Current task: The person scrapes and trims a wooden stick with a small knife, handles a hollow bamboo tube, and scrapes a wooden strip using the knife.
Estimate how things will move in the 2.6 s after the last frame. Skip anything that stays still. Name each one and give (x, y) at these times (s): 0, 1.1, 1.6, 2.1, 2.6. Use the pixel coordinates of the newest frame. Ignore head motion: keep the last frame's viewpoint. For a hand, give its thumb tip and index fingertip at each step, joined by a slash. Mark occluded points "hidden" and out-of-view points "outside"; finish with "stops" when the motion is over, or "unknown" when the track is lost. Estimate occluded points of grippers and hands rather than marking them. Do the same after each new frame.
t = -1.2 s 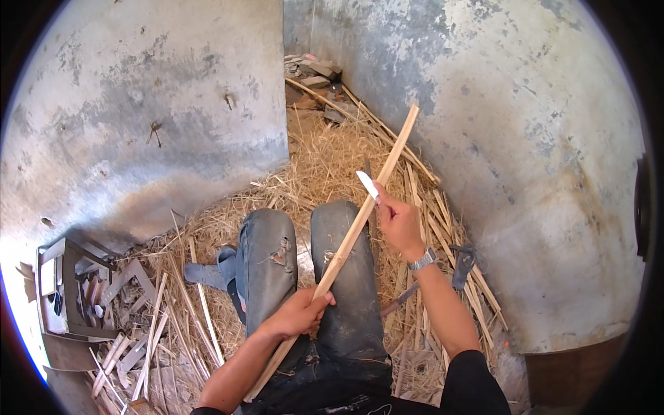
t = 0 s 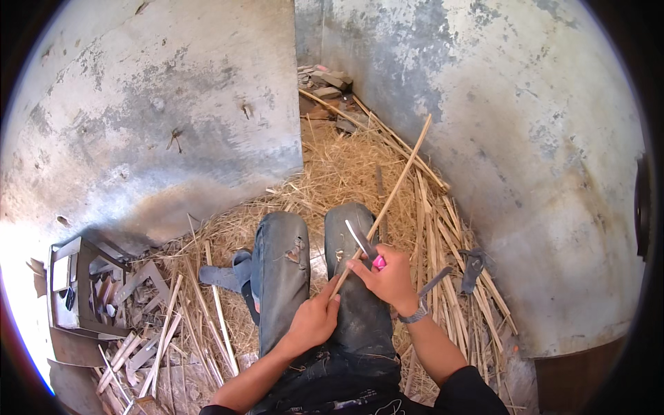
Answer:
long wooden strip: (368, 239) (350, 259) (365, 255) (363, 247) (364, 246)
small knife with pink handle: (368, 248) (411, 255) (386, 267) (361, 277) (369, 239)
left hand: (338, 299)/(337, 281) (295, 344)/(300, 340) (334, 319)/(336, 295) (343, 310)/(343, 282) (335, 318)/(335, 290)
right hand: (357, 259)/(367, 260) (410, 258)/(397, 255) (386, 265)/(384, 278) (369, 268)/(383, 271) (367, 249)/(383, 255)

